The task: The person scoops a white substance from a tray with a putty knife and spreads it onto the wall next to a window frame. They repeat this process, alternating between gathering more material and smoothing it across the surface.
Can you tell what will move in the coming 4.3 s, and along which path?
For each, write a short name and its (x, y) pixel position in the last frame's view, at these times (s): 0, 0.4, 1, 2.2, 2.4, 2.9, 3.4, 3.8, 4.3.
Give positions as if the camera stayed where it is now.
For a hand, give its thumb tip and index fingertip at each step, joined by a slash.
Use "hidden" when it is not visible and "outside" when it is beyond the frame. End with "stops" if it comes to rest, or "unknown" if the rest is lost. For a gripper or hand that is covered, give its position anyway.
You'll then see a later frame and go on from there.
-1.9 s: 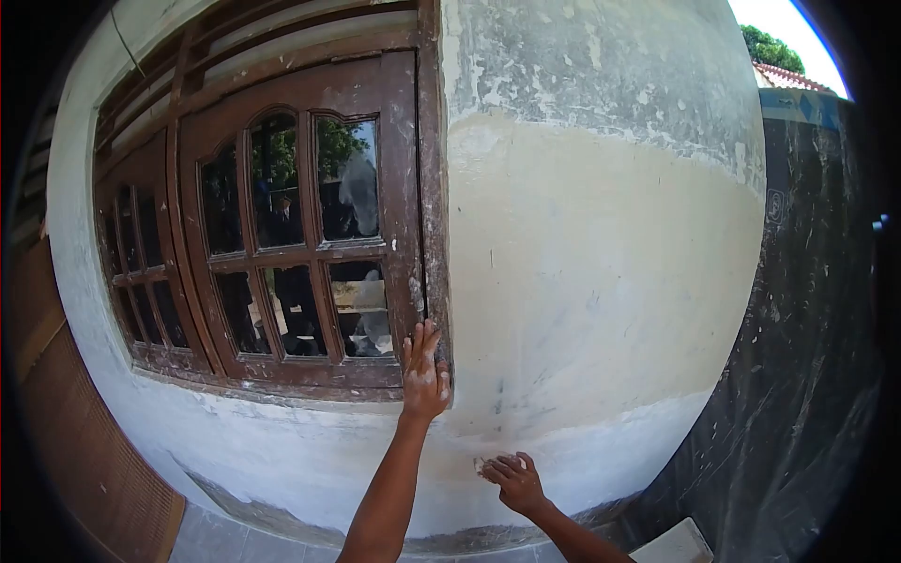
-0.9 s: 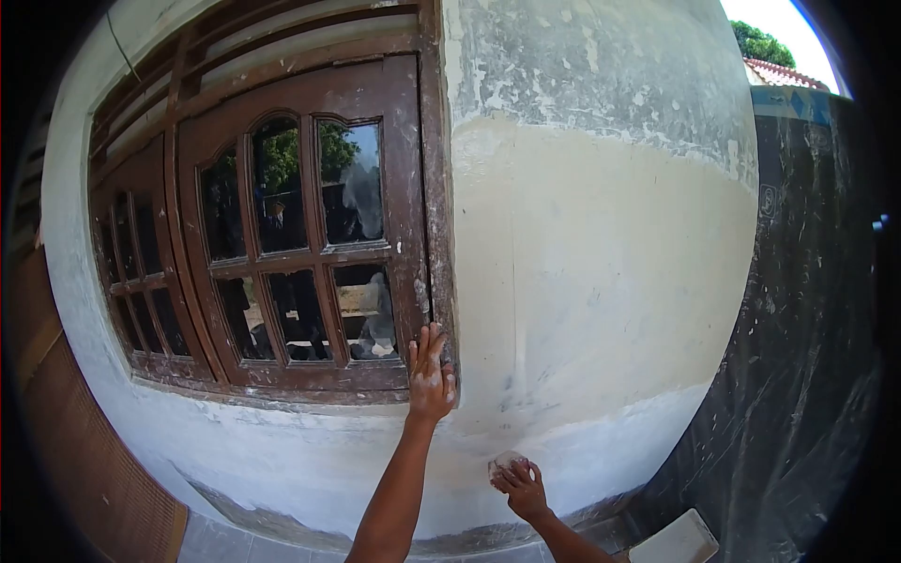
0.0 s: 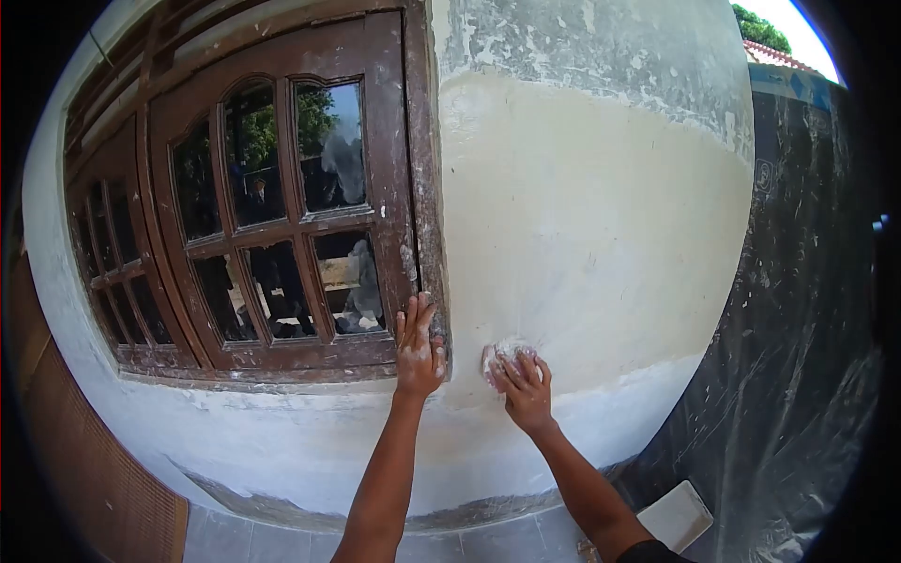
flat plaster-coated putty scraper: (507, 363) (516, 370) (487, 428) (473, 439) (516, 358) (475, 419) (492, 388) (496, 359) (497, 406)
right hand: (512, 384)/(493, 366) (514, 398)/(503, 379) (488, 442)/(480, 427) (480, 452)/(469, 434) (512, 384)/(507, 359) (470, 433)/(466, 418) (489, 406)/(481, 387) (492, 388)/(481, 371) (500, 426)/(485, 416)

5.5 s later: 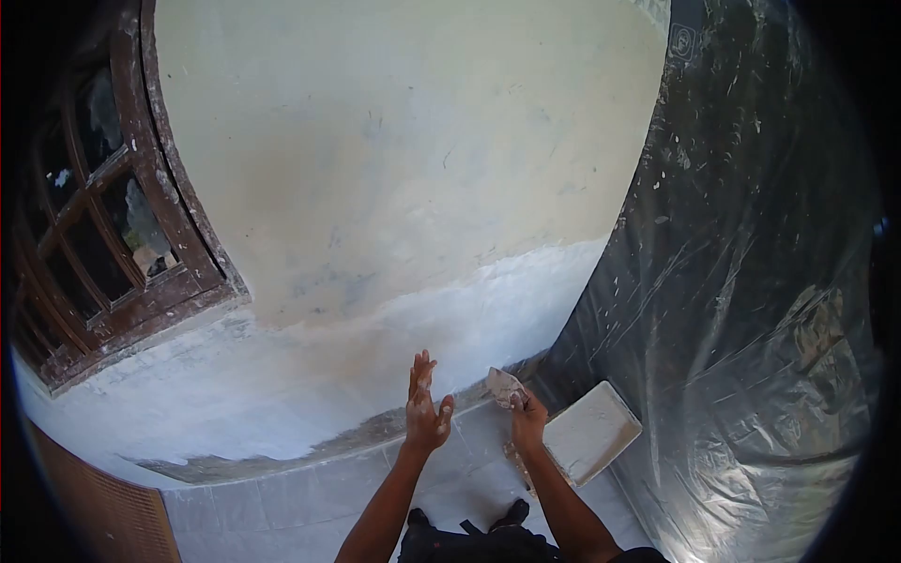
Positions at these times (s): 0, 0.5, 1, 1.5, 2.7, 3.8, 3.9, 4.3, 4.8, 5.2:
flat plaster-coated putty scraper: (504, 387) (603, 445) (597, 471) (602, 484) (584, 466) (574, 470) (576, 471) (574, 467) (571, 467) (581, 471)
left hand: (449, 395)/(435, 365) (548, 449)/(536, 438) (560, 467)/(560, 476) (561, 460)/(561, 471) stops
right hand: (511, 398)/(509, 387) (609, 449)/(606, 442) (596, 480)/(592, 470) (602, 495)/(597, 486) (595, 469)/(592, 464) (582, 472)/(579, 468) (584, 470)/(581, 466) (582, 472)/(579, 467) (578, 468)/(575, 464) (588, 468)/(585, 466)

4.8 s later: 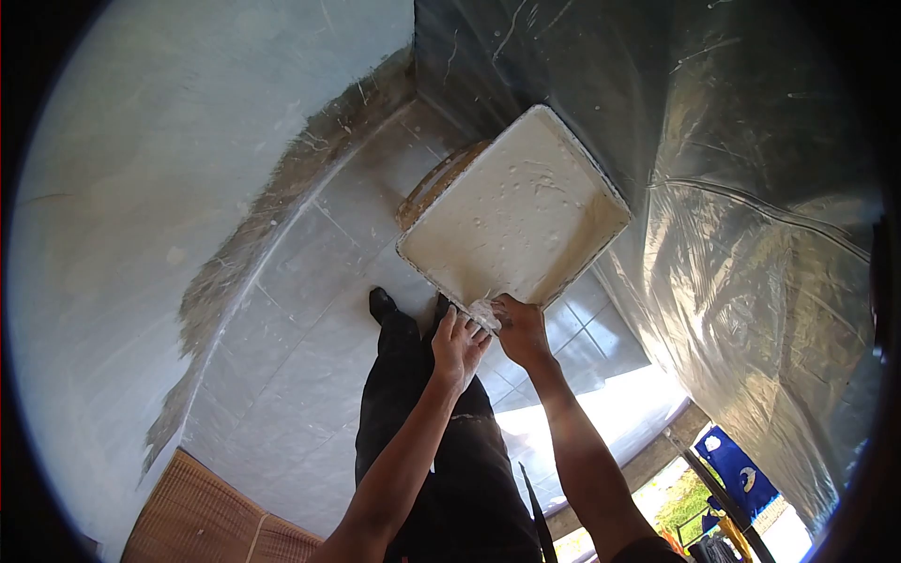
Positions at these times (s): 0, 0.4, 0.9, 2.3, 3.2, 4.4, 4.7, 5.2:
flat plaster-coated putty scraper: (486, 312) (508, 314) (546, 329) hidden hidden hidden hidden hidden
left hand: (447, 306)/(477, 301) (447, 307)/(468, 305) (385, 326)/(405, 280) unknown
right hand: (499, 315)/(493, 303) (522, 308)/(515, 302) (575, 349)/(564, 291) unknown

